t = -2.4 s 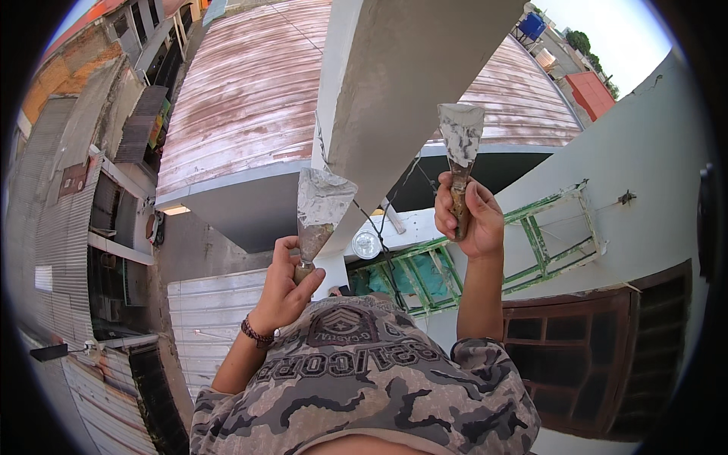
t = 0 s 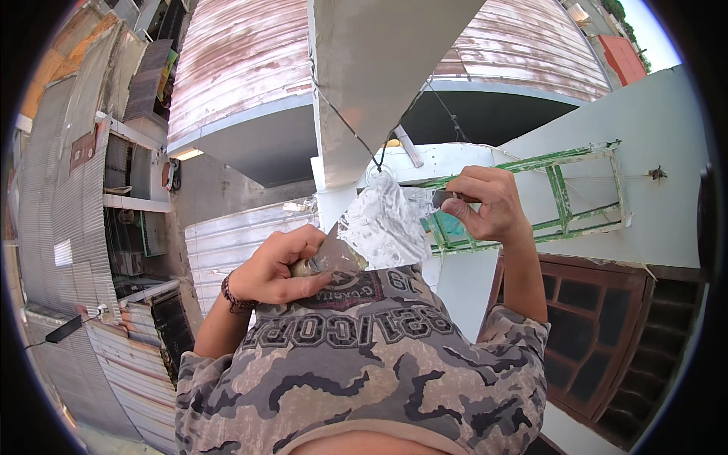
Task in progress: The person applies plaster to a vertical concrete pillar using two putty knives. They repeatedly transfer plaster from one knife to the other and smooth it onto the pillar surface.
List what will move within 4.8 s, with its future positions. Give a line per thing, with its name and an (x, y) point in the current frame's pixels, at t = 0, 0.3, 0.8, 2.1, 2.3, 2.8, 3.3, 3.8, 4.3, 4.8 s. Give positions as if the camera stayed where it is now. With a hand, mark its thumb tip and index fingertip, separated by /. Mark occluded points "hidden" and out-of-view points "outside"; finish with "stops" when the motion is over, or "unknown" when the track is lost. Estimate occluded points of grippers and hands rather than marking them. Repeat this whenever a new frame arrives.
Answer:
wide putty knife with pale wooden handle: (347, 248) (350, 215) (357, 215) (356, 192) (361, 193) (368, 198) (318, 147) (372, 116) (408, 107) (428, 100)
narrow putty knife with dark handle: (432, 200) (471, 166) (429, 191) (431, 179) (438, 175) (453, 166) (413, 176) (415, 156) hidden hidden
left hand: (330, 278)/(329, 251) (330, 257)/(328, 231) (334, 255)/(334, 227) (329, 235)/(329, 208) (333, 236)/(331, 211) (341, 240)/(340, 212) (315, 205)/(312, 180) (368, 155)/(372, 147) (402, 145)/(403, 132) (410, 132)/(421, 131)
right hand: (446, 201)/(452, 193) (481, 174)/(465, 197) (434, 196)/(430, 193) (443, 187)/(419, 207) (435, 192)/(412, 198) (451, 186)/(430, 182) (422, 190)/(399, 200) (431, 173)/(433, 144) (421, 171)/(396, 157) (437, 152)/(412, 154)

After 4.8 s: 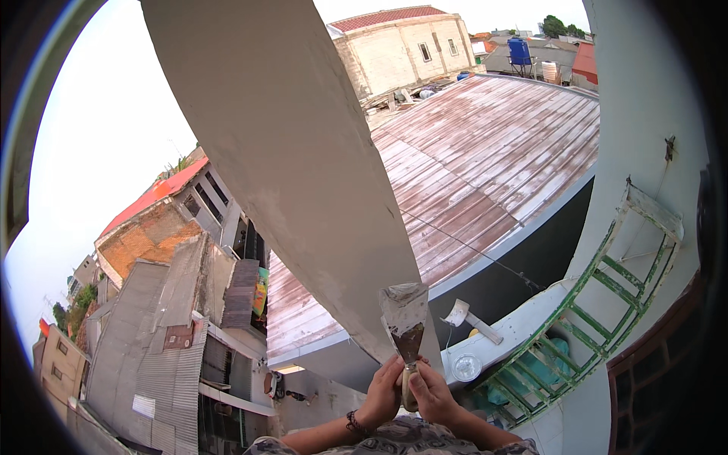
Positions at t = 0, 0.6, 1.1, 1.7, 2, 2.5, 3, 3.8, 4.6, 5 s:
wide putty knife with pale wooden handle: (407, 339) (447, 318) (457, 305) (467, 304) (460, 267) (459, 148) (429, 127) (486, 183) (465, 317) (463, 327)
narrow putty knife with dark handle: hidden (356, 341) (370, 371) (367, 377) (371, 379) (370, 379) (369, 379) (367, 364) (396, 343) (393, 350)
left hand: (405, 362)/(416, 357) (368, 346)/(375, 354) (388, 371)/(386, 368) (388, 381)/(385, 375) (391, 385)/(388, 376) (390, 387)/(388, 377) (388, 389)/(388, 377) (381, 374)/(378, 369) (394, 362)/(400, 365) (388, 370)/(393, 372)
right hand: (410, 375)/(403, 378) (453, 347)/(435, 358) (473, 332)/(450, 333) (479, 331)/(459, 328) (473, 309)/(470, 289) (511, 155)/(513, 131) (467, 104)/(482, 87) (550, 208)/(540, 199) (484, 338)/(466, 333) (487, 341)/(475, 338)

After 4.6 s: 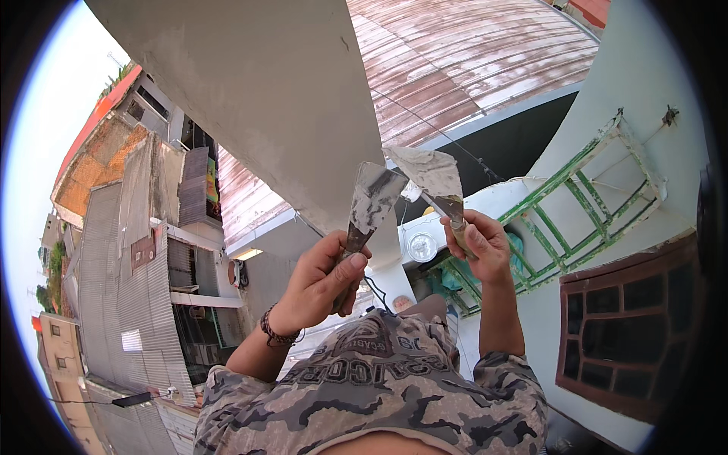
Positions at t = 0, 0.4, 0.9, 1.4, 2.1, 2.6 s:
wide putty knife with pale wooden handle: (444, 198) (441, 210) (432, 217) (456, 194) (432, 216) (432, 232)
narrow putty knife with dark handle: (361, 227) (356, 237) (351, 246) (339, 241) (347, 241) (331, 234)
left hand: (359, 254)/(366, 256) (351, 265)/(357, 266) (342, 272)/(346, 280) (334, 266)/(344, 268) (342, 262)/(348, 265) (323, 253)/(318, 238)
right hand: (468, 228)/(443, 218) (471, 232)/(453, 226) (462, 237)/(454, 227) (478, 224)/(469, 217) (462, 240)/(447, 241) (478, 247)/(453, 266)

